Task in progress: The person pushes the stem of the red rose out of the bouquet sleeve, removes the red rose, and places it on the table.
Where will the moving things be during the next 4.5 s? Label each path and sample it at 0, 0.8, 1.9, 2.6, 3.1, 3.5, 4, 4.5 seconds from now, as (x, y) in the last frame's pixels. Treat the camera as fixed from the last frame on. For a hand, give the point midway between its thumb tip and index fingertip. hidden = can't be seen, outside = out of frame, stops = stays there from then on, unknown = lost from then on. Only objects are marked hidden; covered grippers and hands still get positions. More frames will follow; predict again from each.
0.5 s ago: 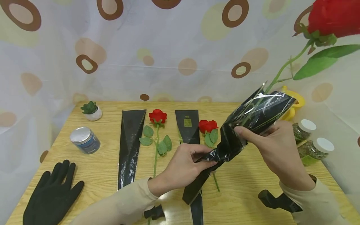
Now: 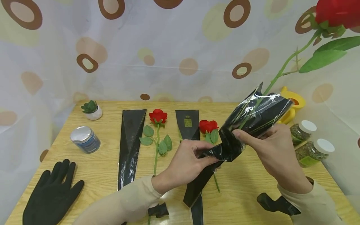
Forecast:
long-stemmed red rose: (276, 80) (286, 78) (262, 93) (291, 83) (280, 103) (274, 115) (267, 128) (259, 138)
black plastic bouquet sleeve: (233, 141) (240, 144) (235, 159) (233, 159) (226, 155) (213, 146) (229, 150) (240, 154)
left hand: (225, 155) (230, 158) (219, 174) (226, 167) (221, 161) (214, 143) (224, 137) (233, 138)
right hand: (240, 124) (252, 122) (263, 90) (302, 70) unknown

